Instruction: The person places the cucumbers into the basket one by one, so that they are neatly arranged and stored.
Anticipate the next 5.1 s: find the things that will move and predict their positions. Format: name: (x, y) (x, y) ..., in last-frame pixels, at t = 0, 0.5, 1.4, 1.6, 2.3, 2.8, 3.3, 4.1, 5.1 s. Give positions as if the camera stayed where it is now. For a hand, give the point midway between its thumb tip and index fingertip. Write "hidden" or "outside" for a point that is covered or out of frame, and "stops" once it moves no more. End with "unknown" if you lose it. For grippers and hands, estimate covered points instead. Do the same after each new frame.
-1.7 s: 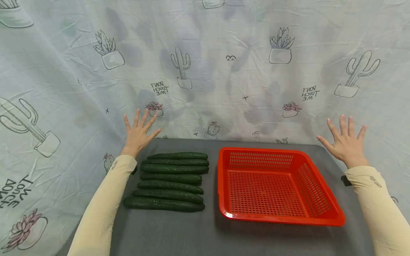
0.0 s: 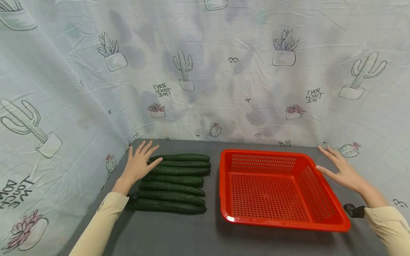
dark green cucumber: (166, 206) (166, 206) (166, 206) (166, 206) (166, 207) (166, 206) (164, 206) (163, 197) (199, 174)
left hand: (157, 154) (158, 169) (157, 198) (157, 204) (158, 209) (156, 209) (157, 209) (157, 202) (194, 176)
right hand: (320, 158) (317, 169) (313, 178) stops

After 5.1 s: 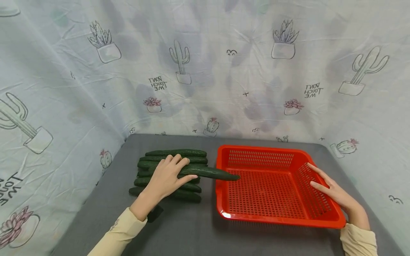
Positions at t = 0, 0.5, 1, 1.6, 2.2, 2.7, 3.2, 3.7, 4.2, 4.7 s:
dark green cucumber: (194, 170) (209, 164) (221, 160) (238, 158) (255, 154) (263, 155) (260, 160) (260, 163) (258, 166) (258, 170)
left hand: (190, 172) (203, 165) (217, 161) (239, 157) (258, 151) (266, 152) (265, 158) (262, 163) (259, 168) (257, 169)

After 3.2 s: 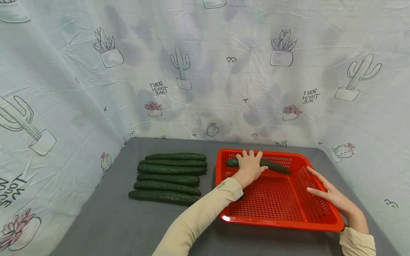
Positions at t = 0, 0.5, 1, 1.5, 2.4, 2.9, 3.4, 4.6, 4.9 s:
dark green cucumber: (259, 163) (259, 166) (258, 169) (257, 172) stops
left hand: (264, 162) (261, 167) (258, 171) (257, 172) (260, 165) (261, 160) (259, 164) (227, 172) (218, 175)

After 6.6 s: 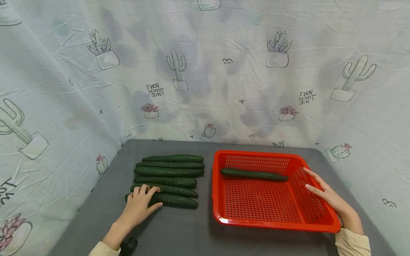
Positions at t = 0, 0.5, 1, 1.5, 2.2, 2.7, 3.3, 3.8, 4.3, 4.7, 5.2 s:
dark green cucumber: (161, 199) (161, 199) (161, 200) (163, 201) (164, 187) (169, 179) (191, 169) (207, 166) (224, 164) (238, 161) (254, 162)
left hand: (159, 200) (157, 202) (156, 201) (157, 202) (159, 190) (166, 180) (186, 172) (202, 168) (218, 164) (232, 161) (250, 161)

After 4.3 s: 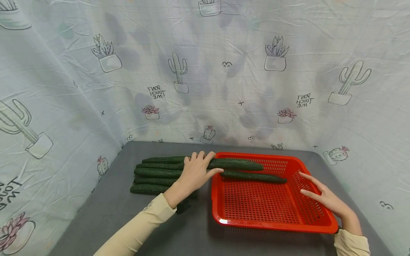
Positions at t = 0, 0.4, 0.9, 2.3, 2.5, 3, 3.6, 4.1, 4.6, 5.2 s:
dark green cucumber: (223, 164) (237, 162) (252, 163) (259, 173) (258, 175) (255, 180) (255, 182) stops
left hand: (217, 165) (231, 162) (248, 162) (261, 170) (261, 171) (256, 180) (254, 182) (254, 182) (254, 179) (257, 171)

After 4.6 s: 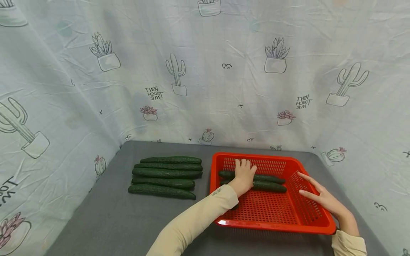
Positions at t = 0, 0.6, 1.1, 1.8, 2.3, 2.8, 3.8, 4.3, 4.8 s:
left hand: (253, 179) (256, 171) (254, 169) (242, 172) (227, 176) (208, 178) (174, 192) (162, 195) (161, 193)

